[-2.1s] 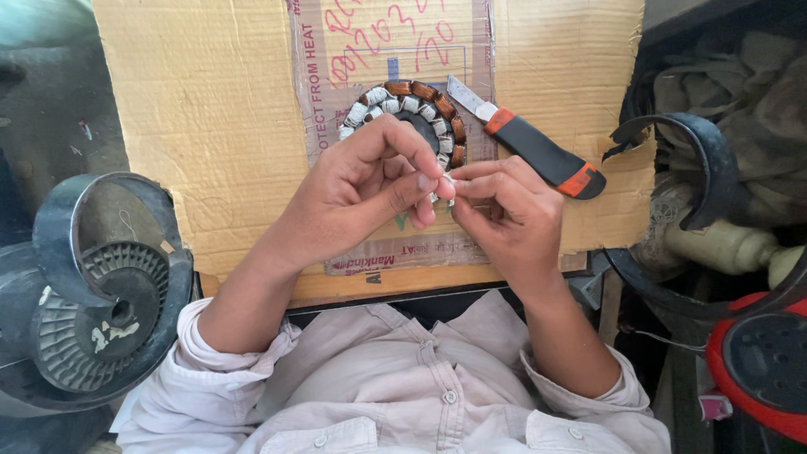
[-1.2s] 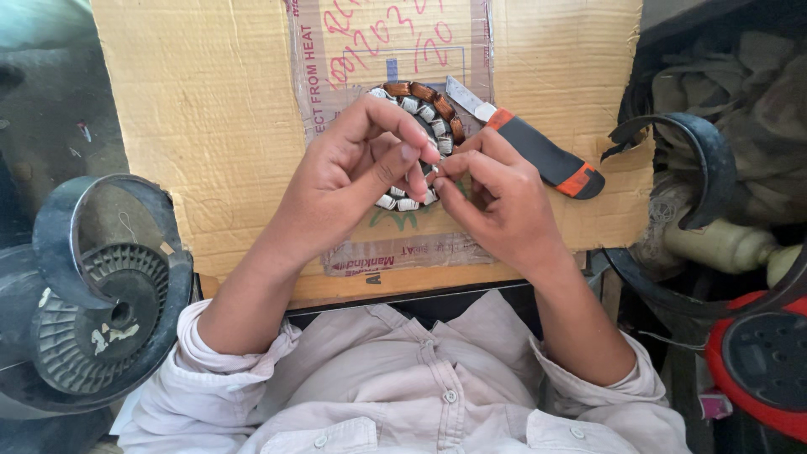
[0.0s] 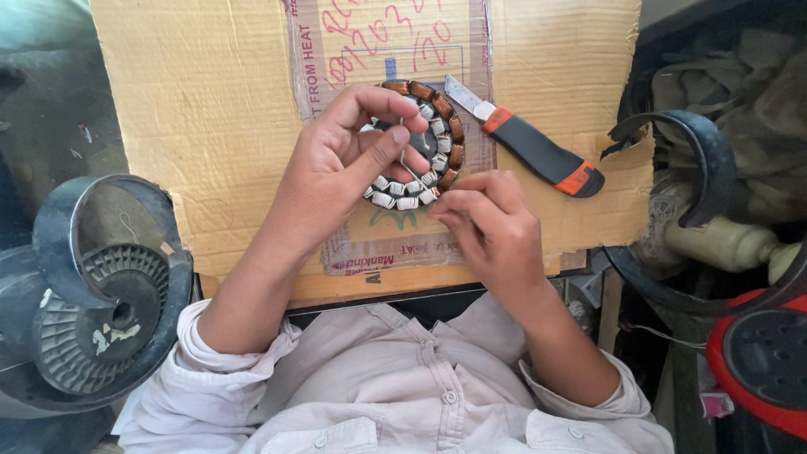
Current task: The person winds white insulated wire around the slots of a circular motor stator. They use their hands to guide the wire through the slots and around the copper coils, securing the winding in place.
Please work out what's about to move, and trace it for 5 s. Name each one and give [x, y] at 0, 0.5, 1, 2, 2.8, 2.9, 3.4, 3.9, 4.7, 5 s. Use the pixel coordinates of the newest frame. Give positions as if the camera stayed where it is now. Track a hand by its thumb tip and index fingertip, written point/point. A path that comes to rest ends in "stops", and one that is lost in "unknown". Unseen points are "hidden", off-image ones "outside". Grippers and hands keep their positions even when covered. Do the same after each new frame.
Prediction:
white insulated wire: [410, 169] [454, 202] [437, 221] [442, 225] [445, 224] [445, 225] [454, 226] [457, 239] [471, 209] [468, 201]
left hand: [402, 136]/[410, 112] [427, 182]/[451, 155] [436, 187]/[437, 174] [437, 208]/[428, 187] [441, 207]/[436, 198] [441, 207]/[438, 193] [446, 215]/[438, 182] [451, 216]/[433, 190] [442, 198]/[434, 192] [442, 186]/[426, 181]
right hand: [437, 212]/[443, 203] [524, 202]/[530, 196] [447, 258]/[442, 252] [450, 261]/[463, 260] [456, 269]/[482, 272] [456, 269]/[479, 270] [475, 261]/[487, 264] [473, 286]/[490, 292] [498, 233]/[502, 219] [500, 227]/[508, 220]

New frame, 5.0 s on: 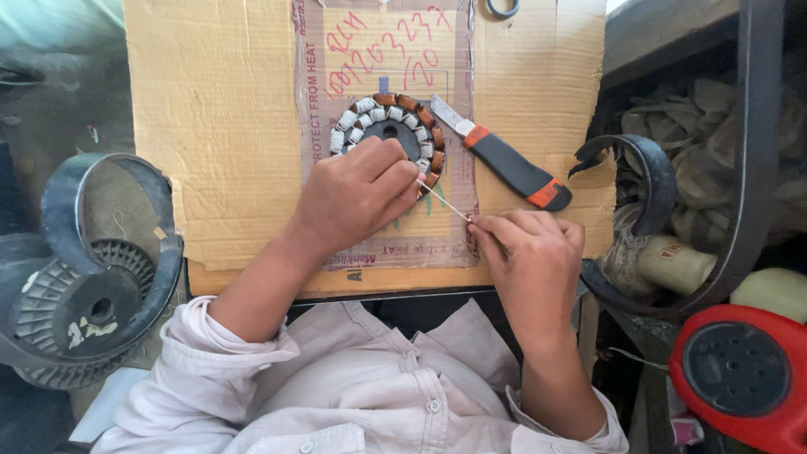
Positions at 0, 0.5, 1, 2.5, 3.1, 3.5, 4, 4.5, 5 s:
white insulated wire: [444, 202] [437, 210] [430, 224] [404, 169] [403, 179] [401, 176] [401, 174] [404, 171] [410, 167]
left hand: [421, 186]/[406, 179] [415, 172]/[402, 167] [423, 180]/[408, 164] [400, 143]/[389, 141] [411, 164]/[397, 159] [403, 164]/[385, 162] [404, 163]/[386, 160] [400, 156]/[386, 153] [403, 156]/[387, 154]
right hand: [473, 228]/[481, 222] [470, 273]/[472, 261] [455, 320]/[458, 306] [451, 166]/[455, 148] [442, 167]/[449, 161] [439, 168]/[440, 159] [452, 162]/[454, 157] [435, 180]/[434, 170] [432, 178]/[435, 170]

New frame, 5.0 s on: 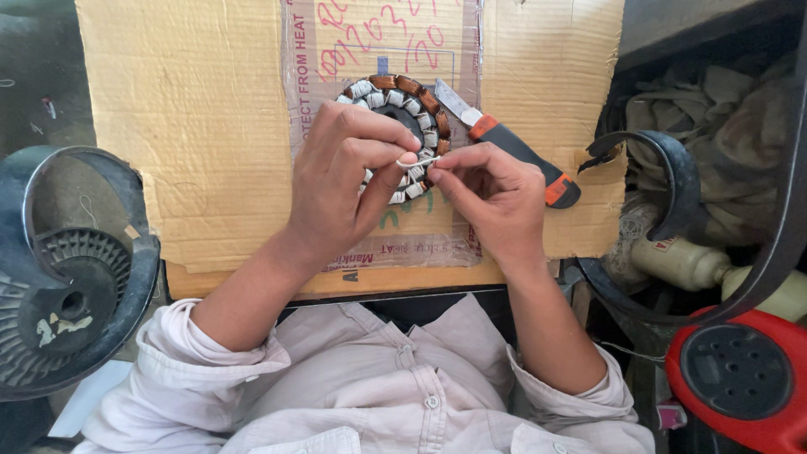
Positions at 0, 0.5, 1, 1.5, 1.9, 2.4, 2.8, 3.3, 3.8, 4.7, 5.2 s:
white insulated wire: [417, 164] [422, 165] [419, 163] [418, 162] [419, 161] [419, 159] [420, 159] [419, 157] [422, 156] [417, 164] [400, 147]
left hand: [413, 156]/[398, 154] [421, 157]/[404, 156] [413, 151]/[397, 146] [413, 152]/[400, 148] [413, 151]/[400, 147] [411, 151]/[401, 147] [413, 151]/[400, 150] [409, 151]/[399, 147] [412, 150]/[399, 148] [415, 150]/[396, 148] [396, 136]/[376, 113]
right hand: [437, 173]/[441, 165] [431, 170]/[443, 166] [428, 169]/[445, 169] [437, 171]/[458, 174] [441, 170]/[451, 168] [434, 164]/[450, 166] [435, 161]/[452, 168] [435, 160]/[454, 172] [428, 161]/[444, 177] [430, 173]/[449, 178] [424, 179]/[427, 170]

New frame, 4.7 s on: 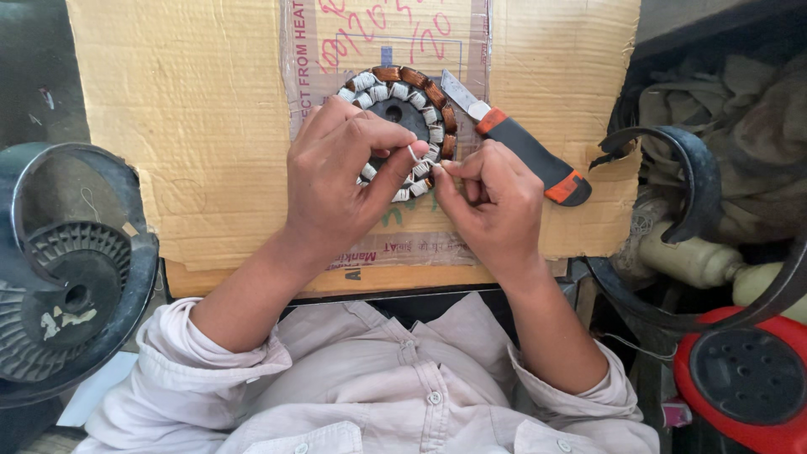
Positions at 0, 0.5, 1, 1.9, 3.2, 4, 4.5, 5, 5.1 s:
white insulated wire: [424, 160] [407, 143] [408, 137] [437, 175] [452, 244] [441, 184] [416, 190] [430, 173] [433, 167]
left hand: [422, 146]/[402, 145] [403, 132]/[382, 108] [400, 127]/[395, 119] [417, 177]/[452, 149] [443, 214]/[443, 173] [429, 165]/[412, 162] [411, 181]/[398, 179] [424, 167]/[412, 158] [425, 168]/[414, 154]
right hand: [437, 169]/[457, 175] [430, 176]/[434, 167] [433, 205]/[452, 180] [471, 233]/[486, 231] [513, 260]/[507, 268] [517, 231]/[532, 236] [449, 202]/[445, 188] [433, 184]/[433, 169] [427, 182]/[433, 172]

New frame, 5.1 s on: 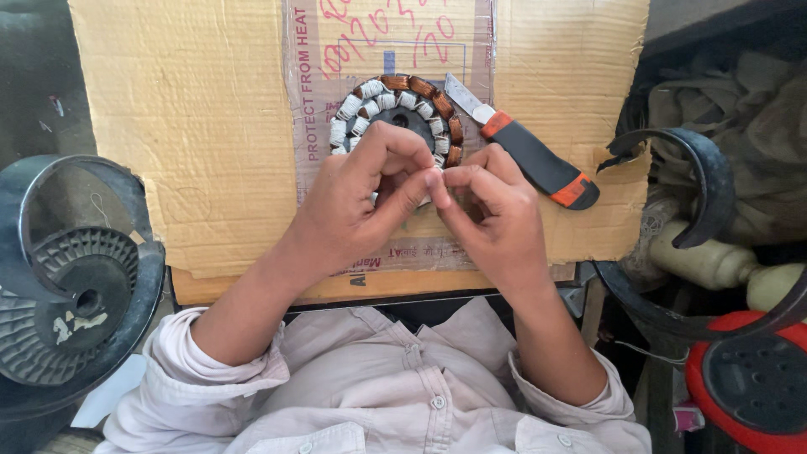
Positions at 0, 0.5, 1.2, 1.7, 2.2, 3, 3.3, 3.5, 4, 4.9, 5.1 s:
white insulated wire: [438, 175] [446, 173] [420, 176] [424, 173] [423, 185] [423, 190] [423, 189] [423, 188] [424, 190] [434, 194] [458, 214]
left hand: [429, 177]/[418, 163] [429, 172]/[424, 155] [426, 155]/[410, 134] [428, 163]/[423, 147] [426, 178]/[431, 161] [430, 175]/[419, 165] [427, 171]/[418, 161] [427, 167]/[418, 160] [427, 180]/[415, 173] [435, 186]/[418, 174] [455, 227]/[464, 194]
right hand: [432, 190]/[438, 179] [445, 189]/[455, 175] [426, 194]/[442, 173] [425, 192]/[441, 177] [441, 219]/[450, 206] [430, 214]/[445, 210] [431, 214]/[447, 212] [430, 213]/[446, 213] [427, 217]/[445, 208] [456, 241]/[471, 238] [491, 263]/[507, 266]

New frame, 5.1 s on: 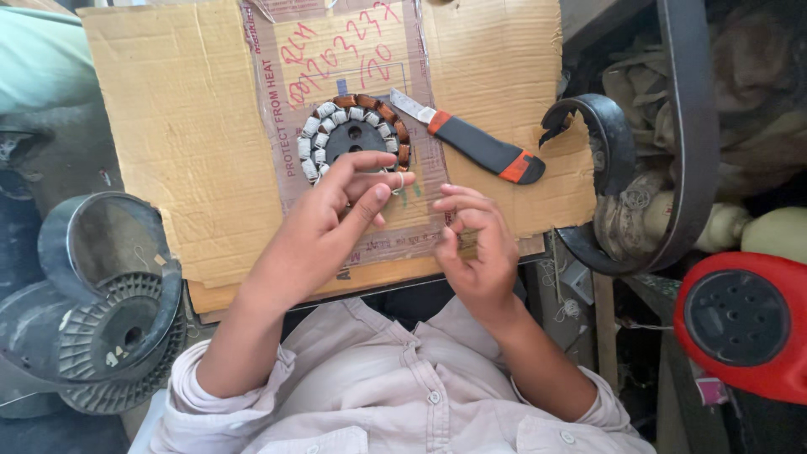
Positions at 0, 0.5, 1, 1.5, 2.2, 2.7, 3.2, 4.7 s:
white insulated wire: [398, 182] [400, 226] [397, 239] [398, 247] [401, 239] [388, 180] [366, 160] [360, 178]
left hand: [388, 189]/[398, 162] [386, 238]/[384, 198] [370, 220]/[371, 190] [385, 198]/[376, 189] [384, 208]/[380, 190] [369, 173]/[362, 165] [361, 153]/[358, 147] [358, 177]/[348, 175]
right hand: [444, 228]/[455, 227] [463, 231]/[454, 233] [462, 266]/[454, 271] [458, 274]/[449, 276] [464, 268]/[459, 272] [477, 240]/[481, 229] [418, 213]/[431, 209] [366, 199]/[368, 186]

